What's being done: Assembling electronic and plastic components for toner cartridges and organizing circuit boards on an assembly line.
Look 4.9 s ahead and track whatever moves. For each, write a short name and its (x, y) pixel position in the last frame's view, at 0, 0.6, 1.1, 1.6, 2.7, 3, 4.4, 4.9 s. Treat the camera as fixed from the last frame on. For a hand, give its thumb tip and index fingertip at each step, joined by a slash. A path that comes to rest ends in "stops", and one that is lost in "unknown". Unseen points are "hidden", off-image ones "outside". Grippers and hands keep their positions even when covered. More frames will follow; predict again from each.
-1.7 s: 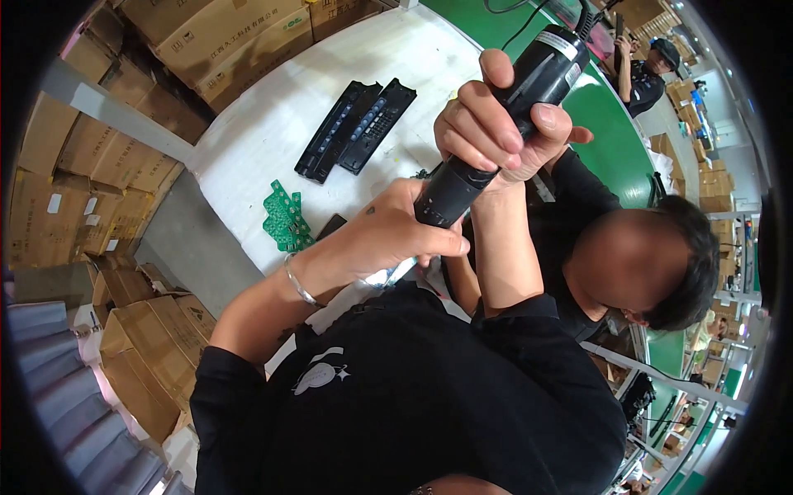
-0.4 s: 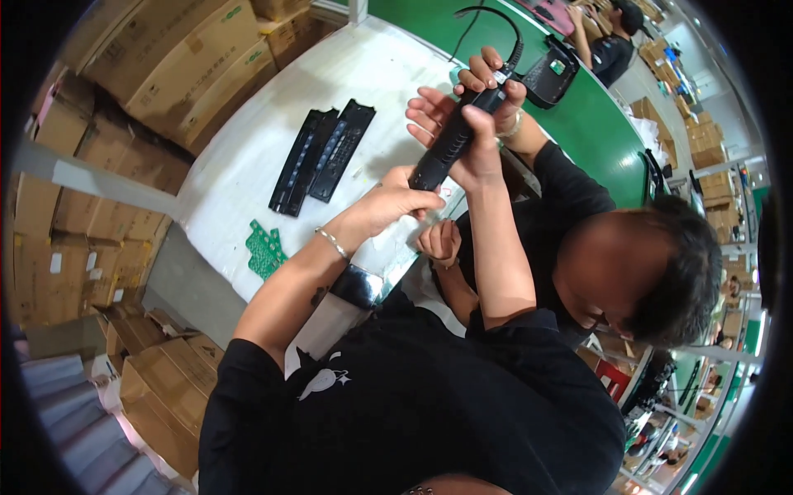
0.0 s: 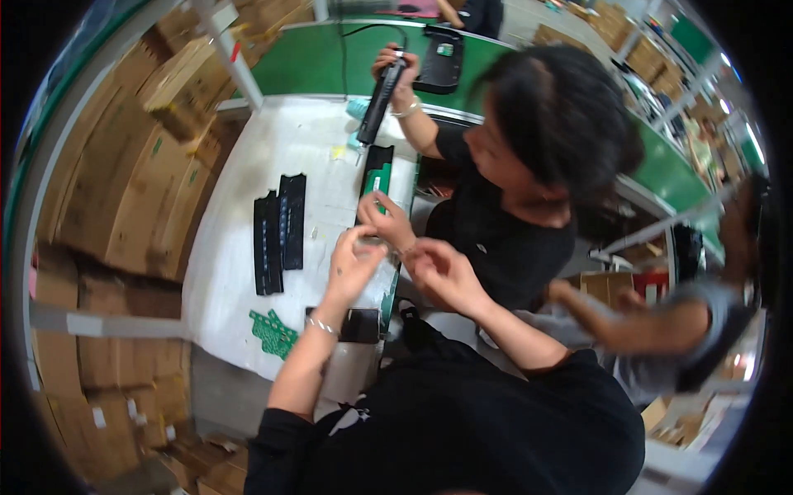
left hand: (383, 250)/(375, 233) (519, 464)/(548, 457) (569, 461)/(591, 457) (592, 425)/(591, 417) (679, 410)/(678, 405) (698, 390)/(700, 385) (700, 316)/(700, 307) (700, 320)/(699, 311)
right hand: (422, 267)/(421, 247) (549, 424)/(530, 407) (612, 486)/(607, 473) (649, 463)/(647, 459) (695, 414)/(697, 412) (697, 396)/(698, 392) (696, 277)/(697, 268) (697, 292)/(696, 290)

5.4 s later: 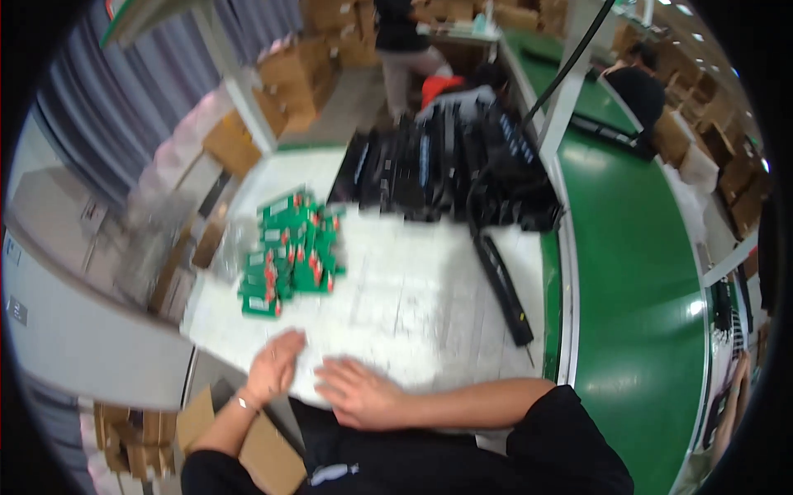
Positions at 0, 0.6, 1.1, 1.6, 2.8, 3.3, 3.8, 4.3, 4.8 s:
black plastic panel with buttons: hidden (422, 171) (429, 176) (414, 172) (391, 380) (393, 375) (391, 379) (398, 371) (399, 377)
black plastic panel with buttons: hidden hidden (458, 147) (444, 136) (424, 346) (425, 335) (415, 339) stops
left hand: (291, 353)/(303, 337) (386, 181)/(384, 177) (412, 148)/(406, 140) (383, 149)/(389, 133) (388, 396)/(404, 354) (400, 381)/(404, 323) (381, 401)/(415, 340) (398, 398)/(405, 324) (422, 230)/(423, 208)
right hand: (338, 404)/(321, 380) (350, 372)/(340, 358) (443, 162)/(457, 156) (462, 147)/(467, 137) (356, 411)/(343, 404) (425, 351)/(427, 328) (442, 347)/(441, 330) (431, 331)/(428, 314) (446, 173)/(450, 162)

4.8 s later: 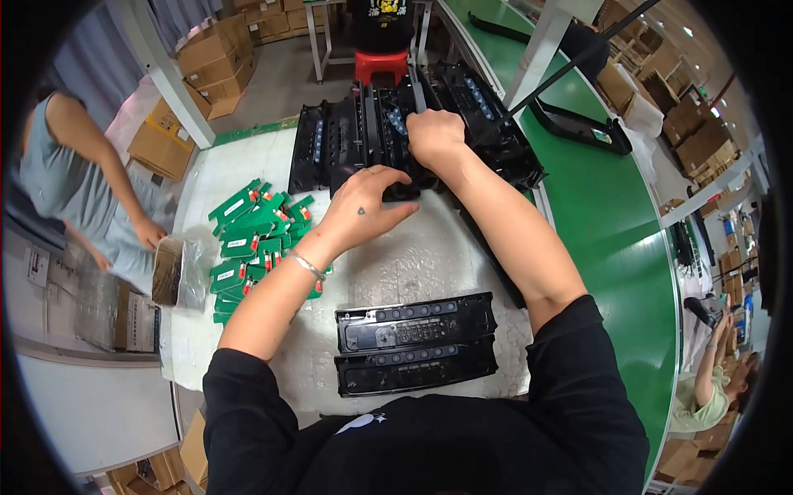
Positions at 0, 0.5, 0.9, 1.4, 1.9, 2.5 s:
black plastic panel with holes: (424, 118) (439, 123) (433, 192) (403, 258) (410, 263) (410, 263)
black button strip: hidden hidden (412, 212) (430, 252) (445, 243) (428, 242)
left hand: (410, 210)/(404, 184) (401, 176)/(390, 157) (379, 157)/(392, 161) (375, 268)/(388, 278) (422, 229)/(437, 238) (384, 248)/(399, 246)
right hand: (415, 139)/(417, 126) (455, 116)/(457, 109) (467, 193)/(455, 187) (452, 227)/(441, 227) (469, 220)/(459, 223) (469, 219)/(465, 225)

